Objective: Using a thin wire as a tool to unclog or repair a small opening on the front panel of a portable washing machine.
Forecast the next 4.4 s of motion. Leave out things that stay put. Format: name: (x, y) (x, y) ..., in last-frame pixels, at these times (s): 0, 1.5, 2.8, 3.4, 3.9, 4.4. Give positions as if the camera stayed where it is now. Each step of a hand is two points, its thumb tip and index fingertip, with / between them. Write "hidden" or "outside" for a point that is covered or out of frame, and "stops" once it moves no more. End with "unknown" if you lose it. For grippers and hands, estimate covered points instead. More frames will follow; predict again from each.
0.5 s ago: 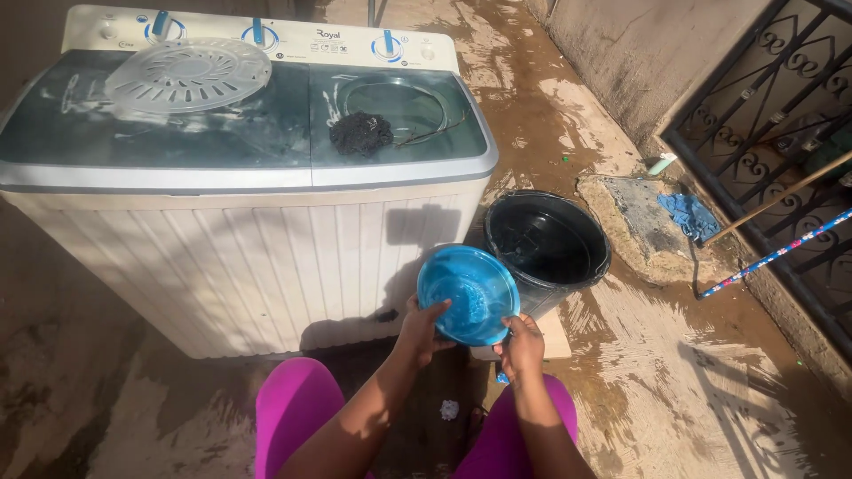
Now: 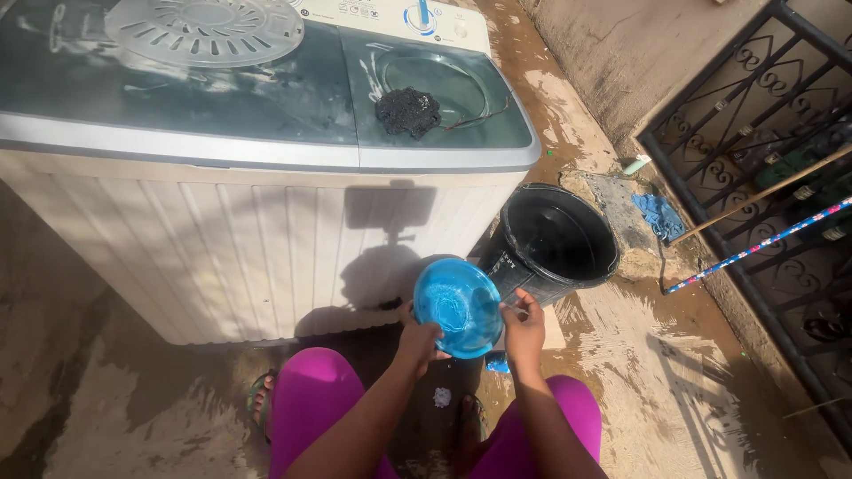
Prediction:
left hand: (441, 332)/(412, 301) (450, 327)/(428, 296) (452, 326)/(435, 299) (448, 328)/(429, 299) (449, 328)/(432, 302) (447, 323)/(427, 297)
right hand: (500, 307)/(517, 291) (519, 213)/(510, 209) (538, 191)/(519, 193) (484, 299)/(480, 302) (481, 272)/(475, 265) (484, 216)/(476, 211)

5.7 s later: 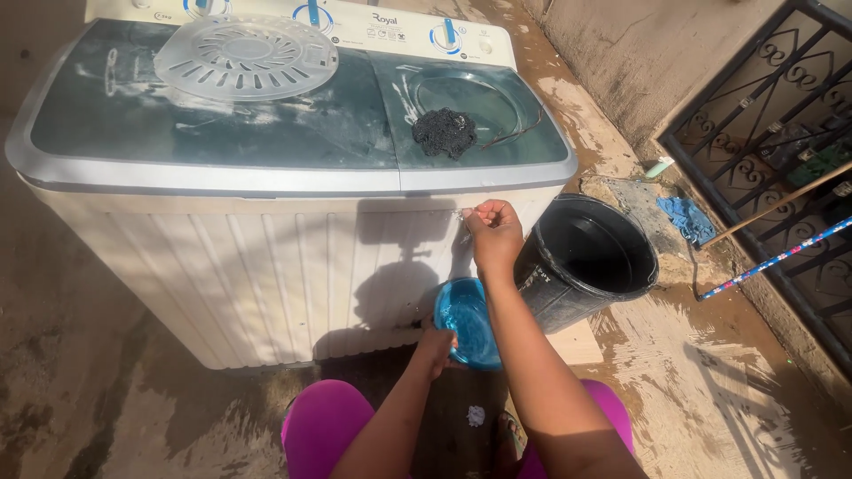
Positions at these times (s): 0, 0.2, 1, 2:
right hand: (466, 211)/(480, 210) (466, 209)/(476, 218) (457, 224)/(465, 237) (464, 213)/(472, 226)

